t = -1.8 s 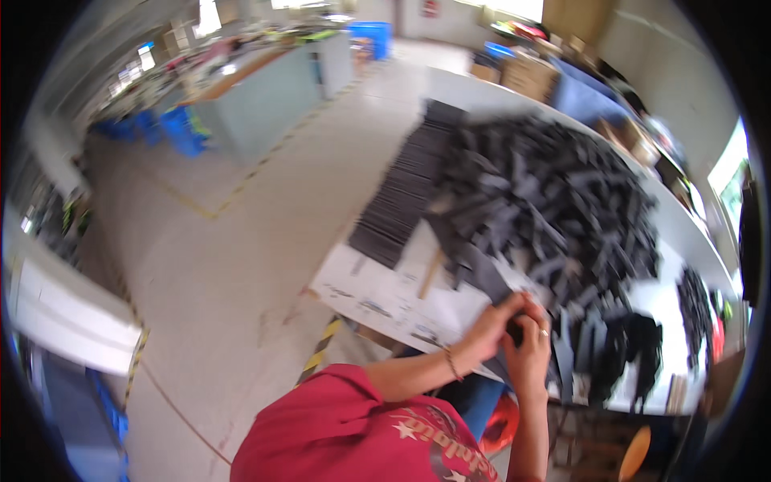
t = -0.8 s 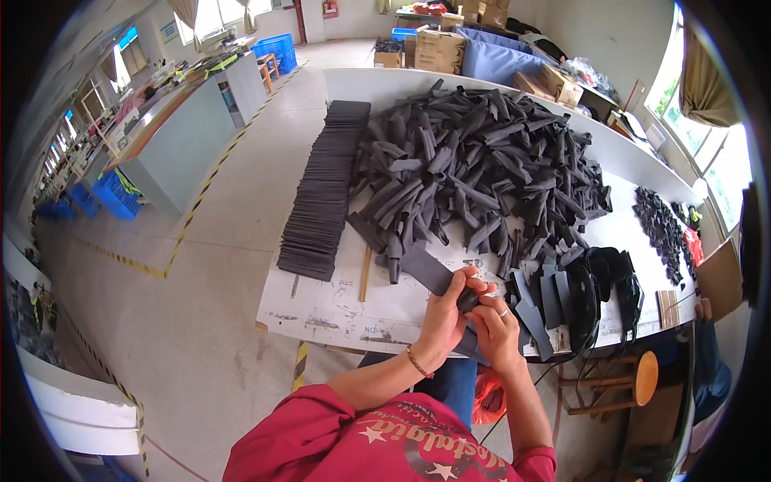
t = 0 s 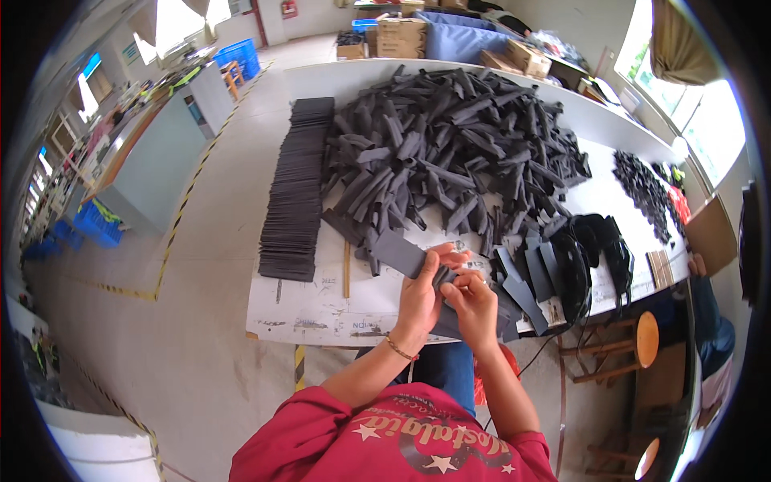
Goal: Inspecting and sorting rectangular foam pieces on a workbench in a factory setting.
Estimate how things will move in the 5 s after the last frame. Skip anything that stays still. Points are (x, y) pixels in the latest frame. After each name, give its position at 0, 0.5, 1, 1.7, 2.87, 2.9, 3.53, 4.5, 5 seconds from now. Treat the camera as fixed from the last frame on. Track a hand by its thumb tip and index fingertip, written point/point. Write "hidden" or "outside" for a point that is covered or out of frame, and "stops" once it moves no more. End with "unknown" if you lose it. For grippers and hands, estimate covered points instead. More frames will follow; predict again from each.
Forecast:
dark grey fabric sleeve: (412, 260) (414, 269) (409, 263) (437, 268) (489, 285) (490, 291) (472, 308) stops
dark grey fabric sleeve: hidden hidden hidden hidden hidden hidden (388, 256) (397, 248) (426, 258)
flat black insert strip: hidden hidden hidden hidden hidden hidden (511, 320) (489, 279) (451, 298)
left hand: (427, 251)/(448, 247) (426, 262)/(448, 255) (413, 252)/(434, 239) (413, 260)/(417, 262) (406, 232)/(417, 233) (402, 232)/(413, 232) (395, 264)/(399, 253) (393, 231)/(409, 233) (440, 279)/(452, 256)
right hand: (445, 291)/(452, 287) (462, 288)/(462, 291) (443, 293)/(449, 284) (466, 292)/(462, 282) (519, 292)/(513, 293) (518, 298)/(513, 299) (515, 304)/(522, 294) (485, 296)/(502, 292) (437, 323)/(454, 274)

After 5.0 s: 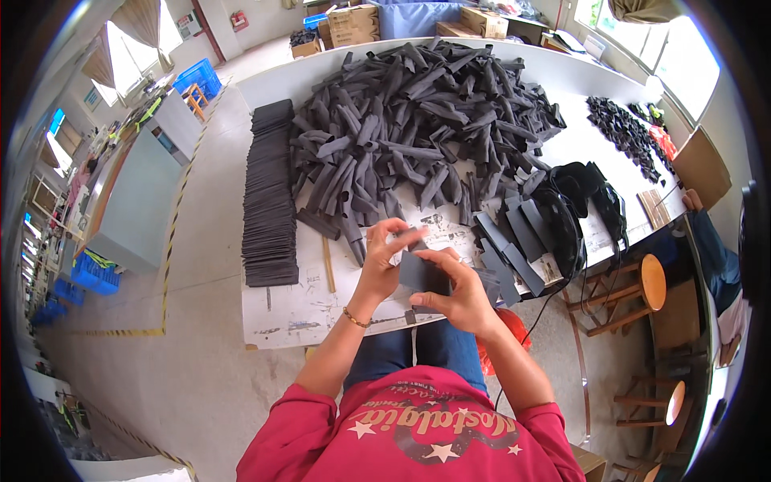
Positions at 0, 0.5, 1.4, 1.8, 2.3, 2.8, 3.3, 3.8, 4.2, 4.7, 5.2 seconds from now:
dark grey fabric sleeve: (395, 239) (379, 232) (387, 243) (387, 246) (369, 250) (368, 248) (363, 248) (375, 251) stops
flat black insert strip: (424, 275) (421, 288) (430, 262) (448, 259) (432, 276) (422, 270) (423, 268) hidden hidden hidden hidden
left hand: (414, 256)/(421, 231) (379, 237)/(395, 241) (385, 241)/(394, 234) (393, 247)/(397, 235) (398, 246)/(411, 235) (395, 245)/(410, 235) (385, 241)/(401, 231) (395, 245)/(413, 235) (370, 240)/(385, 228) stops
right hand: (414, 303)/(422, 249) (416, 311)/(420, 261) (437, 270)/(438, 262) (438, 266)/(438, 255) (409, 281)/(417, 259) (414, 284)/(419, 266) (428, 285)/(431, 275) (421, 286)/(422, 273) (423, 283)/(426, 276) (420, 279)/(424, 275) (417, 279)/(421, 273)

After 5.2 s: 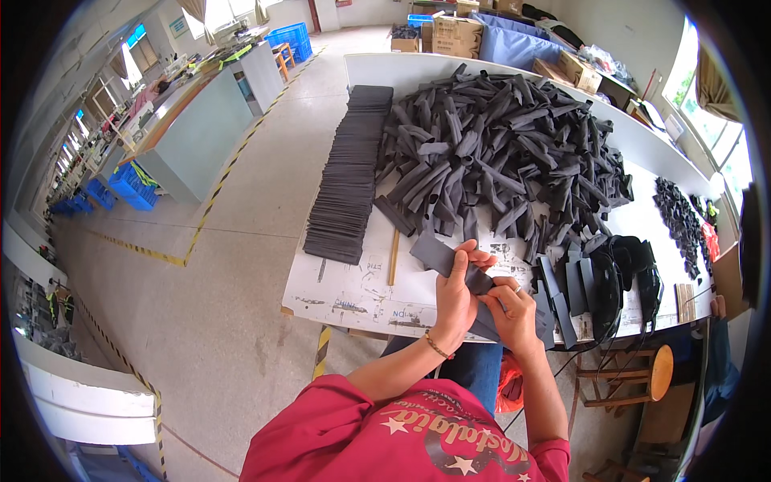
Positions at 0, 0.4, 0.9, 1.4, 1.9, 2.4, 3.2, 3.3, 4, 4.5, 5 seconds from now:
dark grey fabric sleeve: (451, 264) (450, 263) (449, 260) (459, 269) (472, 266) (484, 277) (513, 312) stops
dark grey fabric sleeve: hidden hidden hidden hidden hidden hidden hidden hidden (421, 237) (436, 253) (468, 253)
flat black insert strip: hidden hidden hidden hidden hidden hidden (549, 307) (549, 307) (549, 307) (551, 310) (566, 291)
left hand: (460, 252)/(474, 243) (460, 251)/(475, 242) (457, 242)/(473, 232) (451, 247)/(468, 233) (431, 238)/(441, 228) (449, 252)/(452, 253) (408, 235)/(408, 236) (403, 227)/(402, 231) (418, 234)/(418, 231) (430, 243)/(440, 247) (462, 246)/(477, 245)
right hand: (485, 298)/(491, 294) (484, 297)/(490, 293) (481, 288)/(486, 288) (499, 286)/(504, 285) (506, 295)/(513, 289) (505, 314)/(526, 286) (551, 322)/(554, 321) (558, 318)/(560, 318) (541, 323)/(547, 318) (559, 314)/(560, 310) (545, 305)/(560, 299)

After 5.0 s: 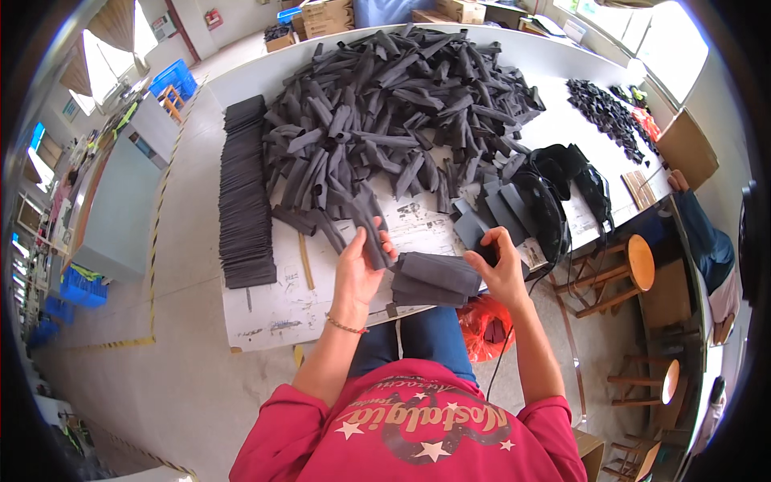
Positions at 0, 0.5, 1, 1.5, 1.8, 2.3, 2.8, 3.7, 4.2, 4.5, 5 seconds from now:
dark grey fabric sleeve: (369, 231) (370, 232) (379, 240) (383, 243) (354, 246) (354, 248) (359, 249) (360, 250) (348, 245) (350, 237) (357, 233)
flat black insert strip: (477, 236) (425, 266) (421, 261) (445, 262) (417, 270) (408, 268) (401, 268) hidden hidden hidden hidden
left hand: (359, 227)/(376, 219) (371, 230)/(376, 222) (380, 233)/(387, 230) (397, 242)/(396, 235) (389, 238)/(403, 234) (378, 236)/(393, 228) (391, 238)/(405, 230) (375, 236)/(390, 223) (362, 232)/(382, 220) (349, 230)/(376, 211) (353, 226)/(378, 210)
right hand: (470, 253)/(485, 242) (438, 279)/(437, 252) (438, 271)/(430, 257) (431, 270)/(425, 246) (413, 282)/(416, 253) (425, 282)/(430, 263) (410, 279)/(416, 263) (412, 271)/(415, 265) (403, 268)/(405, 259) (395, 251)/(405, 255) (413, 231)/(411, 235)

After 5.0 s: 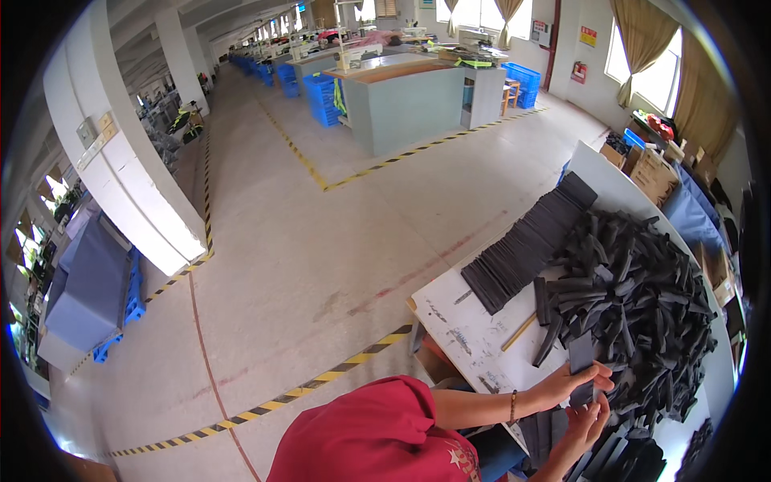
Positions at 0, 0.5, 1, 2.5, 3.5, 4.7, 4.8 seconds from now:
dark grey fabric sleeve: (582, 368) (581, 377) (570, 345) (577, 358) (579, 325) (581, 374) (583, 373)
left hand: (595, 366)/(606, 373) (595, 378)/(605, 384) (582, 338)/(597, 346) (591, 351)/(603, 354) (592, 313)/(605, 313) (578, 348)/(575, 352) (575, 353)/(572, 355)
right hand: (597, 402)/(591, 402) (591, 410)/(585, 411) (592, 416)/(588, 413) (568, 402)/(576, 402) (552, 403)/(553, 402) (568, 416)/(580, 404) (566, 422)/(581, 407)

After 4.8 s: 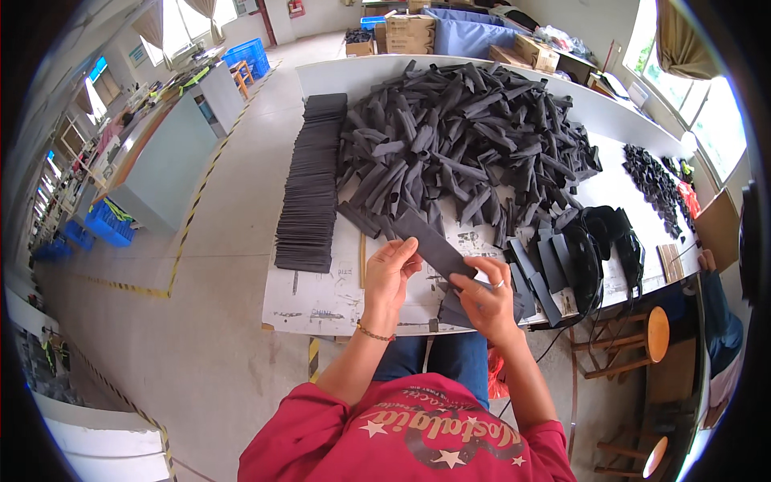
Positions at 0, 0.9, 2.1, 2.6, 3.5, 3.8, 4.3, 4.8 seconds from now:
dark grey fabric sleeve: (434, 247) (471, 302) (466, 292) (469, 294) (476, 283) (486, 289) (491, 300) (491, 300)
left hand: (409, 239)/(410, 242) (453, 269)/(458, 272) (458, 293)/(456, 301) (459, 295)/(458, 302) (454, 289)/(460, 285) (466, 267)/(469, 261) (421, 230)/(417, 233) (431, 224)/(429, 223)
right hand: (466, 294)/(461, 274) (476, 280)/(468, 277) (480, 272)/(475, 268) (484, 271)/(479, 268) (504, 270)/(503, 266) (520, 284)/(521, 282) (541, 291)/(543, 290) (536, 300)/(541, 295)

